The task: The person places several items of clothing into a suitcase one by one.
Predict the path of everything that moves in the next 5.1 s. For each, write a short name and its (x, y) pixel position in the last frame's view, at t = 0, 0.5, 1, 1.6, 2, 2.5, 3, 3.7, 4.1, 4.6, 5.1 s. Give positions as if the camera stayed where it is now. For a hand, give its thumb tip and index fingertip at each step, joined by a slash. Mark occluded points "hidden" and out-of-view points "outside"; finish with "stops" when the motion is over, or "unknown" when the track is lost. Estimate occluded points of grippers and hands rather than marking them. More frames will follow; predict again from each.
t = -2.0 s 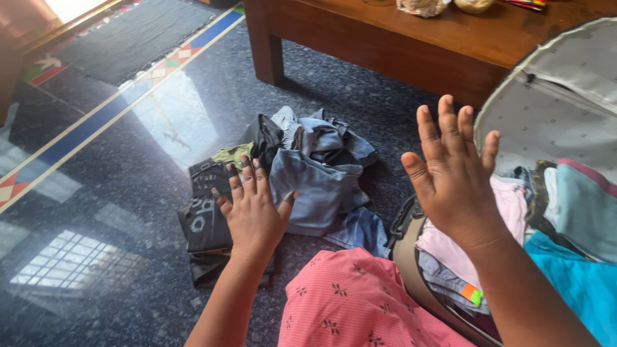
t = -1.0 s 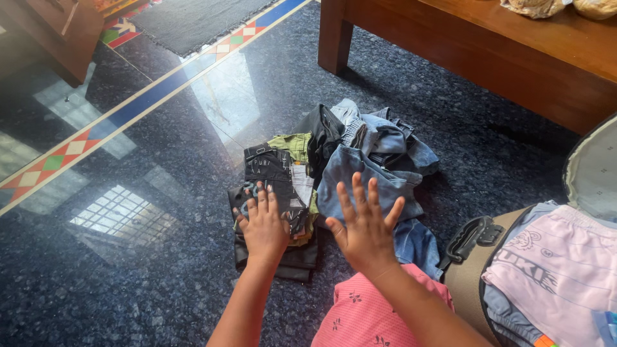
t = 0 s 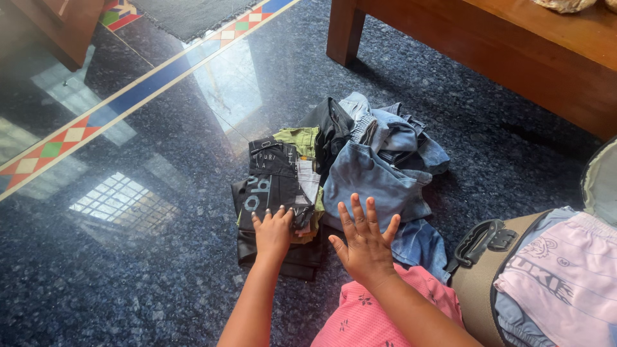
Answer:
black folded shirt with printed letters: (273, 183) (272, 184) (278, 171) (368, 196) (438, 202) outside outside outside outside outside outside
left hand: (291, 229)/(289, 210) (286, 219)/(282, 209) (279, 187)/(282, 183) (341, 194)/(346, 190) (420, 227)/(423, 193) outside/(592, 274) outside outside outside outside outside
right hand: (332, 239)/(341, 205) (331, 239)/(341, 206) (327, 248)/(340, 207) (350, 236)/(378, 201) (407, 237)/(406, 220) (614, 307)/(556, 268) outside outside outside outside outside

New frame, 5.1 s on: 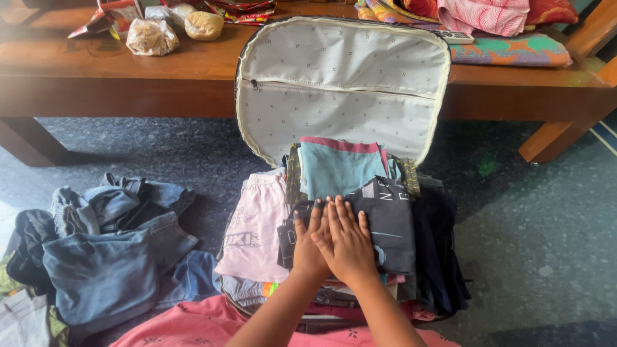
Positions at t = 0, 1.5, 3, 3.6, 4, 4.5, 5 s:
left hand: (346, 239)/(342, 205) (332, 243)/(315, 206) (370, 234)/(371, 205) (371, 235)/(368, 205) (341, 236)/(319, 199) (340, 237)/(317, 200) (342, 222)/(323, 189)
right hand: (315, 235)/(333, 201) (378, 217)/(396, 198) (380, 219)/(393, 200) (381, 220)/(393, 203) (382, 219)/(394, 202) (381, 220)/(394, 202) (379, 220)/(401, 201)

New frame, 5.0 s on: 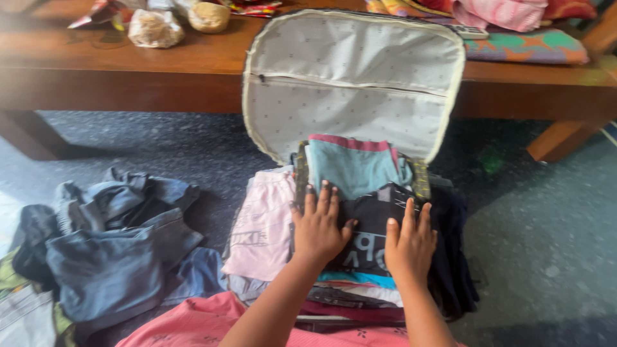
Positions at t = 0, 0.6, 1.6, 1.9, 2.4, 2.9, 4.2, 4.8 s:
black folded shirt with printed letters: (364, 229) (375, 227) (372, 228) (395, 226) (577, 288) (433, 217) (446, 229) (441, 238)
left hand: (352, 222)/(332, 189) (348, 222)/(328, 190) (344, 220)/(325, 191) (357, 217)/(337, 191) (391, 238)/(386, 204) stops
right hand: (390, 221)/(411, 201) (416, 241)/(409, 222) (356, 251)/(354, 249) (390, 252)/(390, 247) (598, 283)/outside (434, 217)/(439, 205) (424, 239)/(429, 222) (435, 199)/(448, 181)

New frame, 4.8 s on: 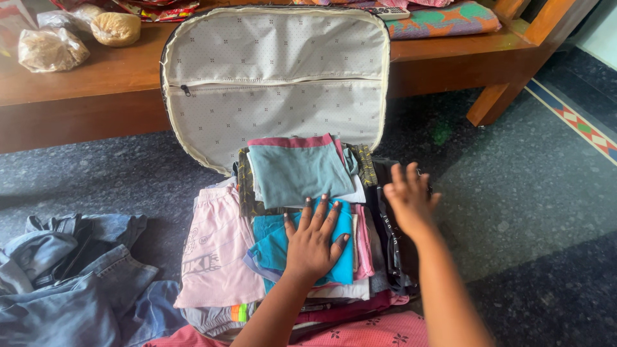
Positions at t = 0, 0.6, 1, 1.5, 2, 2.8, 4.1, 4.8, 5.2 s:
black folded shirt with printed letters: (399, 224) (401, 211) (405, 217) (403, 235) stops
left hand: (345, 236)/(334, 201) (343, 238)/(333, 203) (343, 239)/(334, 206) (341, 242)/(327, 209) (286, 262)/(270, 227) (146, 288)/(105, 267) outside outside outside
right hand: (387, 186)/(398, 165) (365, 201)/(376, 189) (370, 209)/(380, 192) (372, 222)/(387, 213) (298, 228)/(312, 198) (200, 273)/(205, 235) (208, 274)/(213, 239) (227, 264)/(231, 232) (229, 263)/(233, 231)

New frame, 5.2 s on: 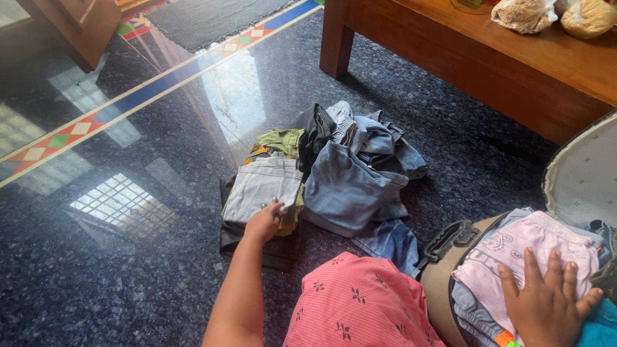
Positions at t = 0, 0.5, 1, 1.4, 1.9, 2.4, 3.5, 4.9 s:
light grey folded shirt with green stripes: (263, 191) (289, 181) (446, 210) (608, 289) outside outside outside outside
left hand: (277, 215)/(281, 202) (284, 162)/(289, 159) (443, 183)/(452, 183) (597, 253)/(611, 244) outside outside outside outside
right hand: (504, 271)/(532, 253) (511, 272)/(537, 254) (482, 306)/(509, 273) (557, 331)/outside outside outside outside outside

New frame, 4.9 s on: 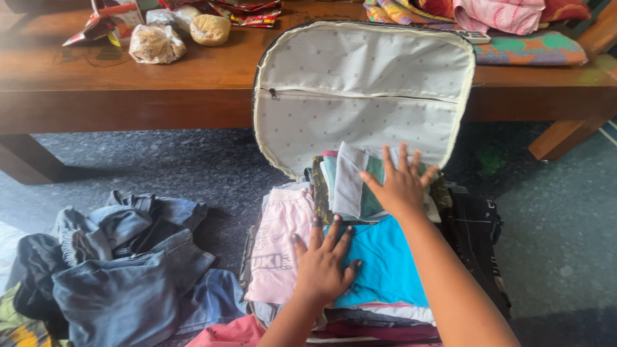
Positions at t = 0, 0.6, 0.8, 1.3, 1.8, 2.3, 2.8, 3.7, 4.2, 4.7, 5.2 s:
left hand: (358, 263)/(347, 228) (355, 263)/(345, 228) (357, 263)/(346, 229) (358, 266)/(346, 232) (356, 264)/(346, 233) (351, 267)/(341, 234) (351, 268)/(339, 234) (230, 281)/(195, 252) (125, 313)/(72, 298) outside outside
right hand: (363, 175)/(386, 146) (368, 185)/(396, 164) (371, 186)/(399, 161) (343, 211)/(364, 183) (343, 210)/(364, 185) (342, 212)/(364, 187) (342, 214)/(364, 189) (301, 233)/(334, 202) (207, 271)/(228, 227) (108, 341)/(114, 284) outside

